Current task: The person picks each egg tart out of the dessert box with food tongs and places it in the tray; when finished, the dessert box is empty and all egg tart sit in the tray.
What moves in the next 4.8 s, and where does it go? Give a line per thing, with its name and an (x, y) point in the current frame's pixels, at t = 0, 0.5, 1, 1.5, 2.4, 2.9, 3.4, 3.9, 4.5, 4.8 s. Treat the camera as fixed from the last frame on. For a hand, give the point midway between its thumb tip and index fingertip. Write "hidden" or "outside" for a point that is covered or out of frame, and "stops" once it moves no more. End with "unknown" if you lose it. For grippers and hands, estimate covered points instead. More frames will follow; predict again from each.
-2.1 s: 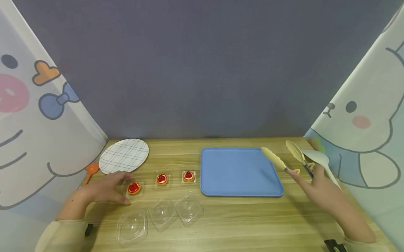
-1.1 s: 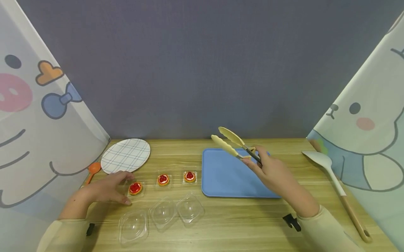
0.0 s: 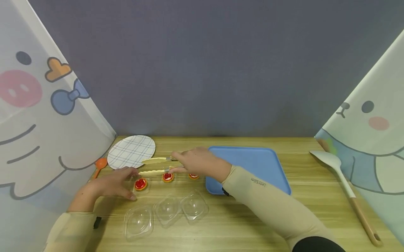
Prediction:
yellow food tongs: (169, 165) (159, 173) (156, 175) (155, 175) (151, 176) (151, 176) (151, 176) (150, 176) (151, 176) (156, 173)
right hand: (171, 170) (163, 178) (157, 179) (155, 179) (150, 180) (149, 180) (150, 181) (150, 182) (150, 180) (160, 179)

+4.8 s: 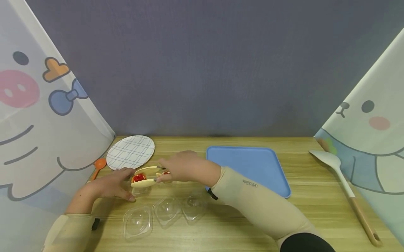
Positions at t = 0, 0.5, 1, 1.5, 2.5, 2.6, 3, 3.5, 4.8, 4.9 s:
yellow food tongs: (155, 174) (179, 164) (200, 156) (222, 152) (234, 157) (233, 157) (233, 157) (233, 157) (204, 155) (200, 157)
egg tart with red topping: (140, 178) (159, 166) (179, 157) (203, 150) (218, 154) stops
left hand: (131, 190) (132, 191) (132, 191) (132, 192) (133, 192) (133, 191) (133, 190) (134, 189) (159, 178) (159, 178)
right hand: (159, 180) (184, 170) (204, 163) (226, 159) (237, 161) (236, 162) (236, 161) (237, 161) (208, 162) (205, 164)

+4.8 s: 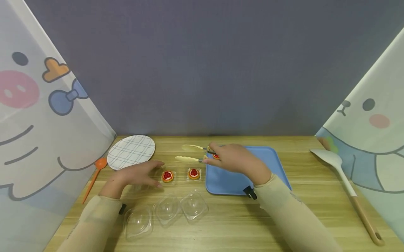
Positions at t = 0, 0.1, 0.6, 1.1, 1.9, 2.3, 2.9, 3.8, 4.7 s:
yellow food tongs: (204, 155) (200, 156) (190, 169) (185, 171) (183, 171) (181, 171) (180, 172) (181, 172) (192, 165)
egg tart with red topping: (167, 176) (167, 176) (167, 176) (167, 176) (167, 176) (167, 176) (167, 175) (166, 173) (175, 165)
right hand: (208, 161) (205, 163) (195, 175) (190, 178) (185, 177) (183, 176) (183, 178) (183, 179) (195, 171)

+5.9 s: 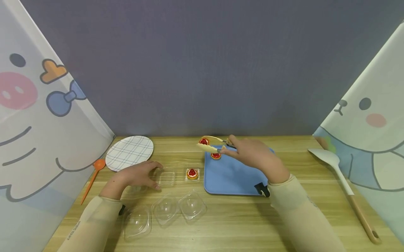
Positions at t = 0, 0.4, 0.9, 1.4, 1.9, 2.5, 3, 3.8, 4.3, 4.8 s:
yellow food tongs: (223, 147) (235, 145) (244, 148) (246, 154) (243, 155) (244, 156) (246, 156) (228, 163) (217, 167) (212, 169)
egg tart with red topping: (204, 143) (216, 141) (228, 145) (232, 151) (229, 152) stops
left hand: (158, 181) (158, 181) (158, 181) (158, 181) (158, 181) (158, 181) (158, 180) (174, 171) (183, 174) (185, 174)
right hand: (227, 153) (239, 152) (251, 154) (252, 159) (248, 159) (248, 157) (251, 159) (233, 167) (221, 170) (214, 171)

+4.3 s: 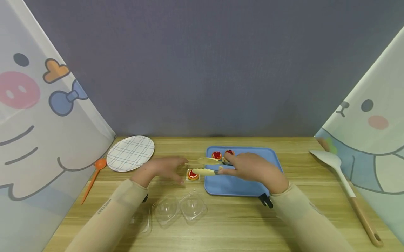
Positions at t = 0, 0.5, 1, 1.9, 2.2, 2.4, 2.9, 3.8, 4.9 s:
yellow food tongs: (218, 167) (213, 170) (210, 170) (207, 171) (207, 171) (207, 172) (207, 171) (212, 169) (227, 164)
egg tart with red topping: (193, 174) (193, 174) (193, 174) (193, 174) (192, 173) (192, 173) (192, 173) (195, 168) (208, 162)
right hand: (222, 171) (215, 172) (213, 174) (213, 178) (210, 176) (210, 176) (211, 177) (215, 173) (232, 168)

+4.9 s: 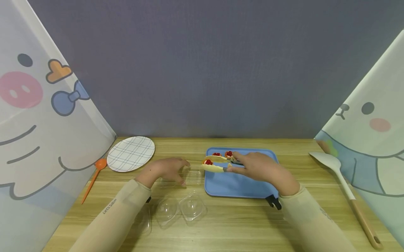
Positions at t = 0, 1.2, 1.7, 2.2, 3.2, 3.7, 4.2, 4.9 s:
yellow food tongs: (227, 165) (241, 165) (241, 167) (242, 168) (241, 167) (242, 168) (253, 165) (288, 167)
egg tart with red topping: (208, 163) (224, 163) stops
right hand: (232, 169) (246, 170) (246, 171) (246, 173) (245, 171) (247, 173) (259, 171) (299, 175)

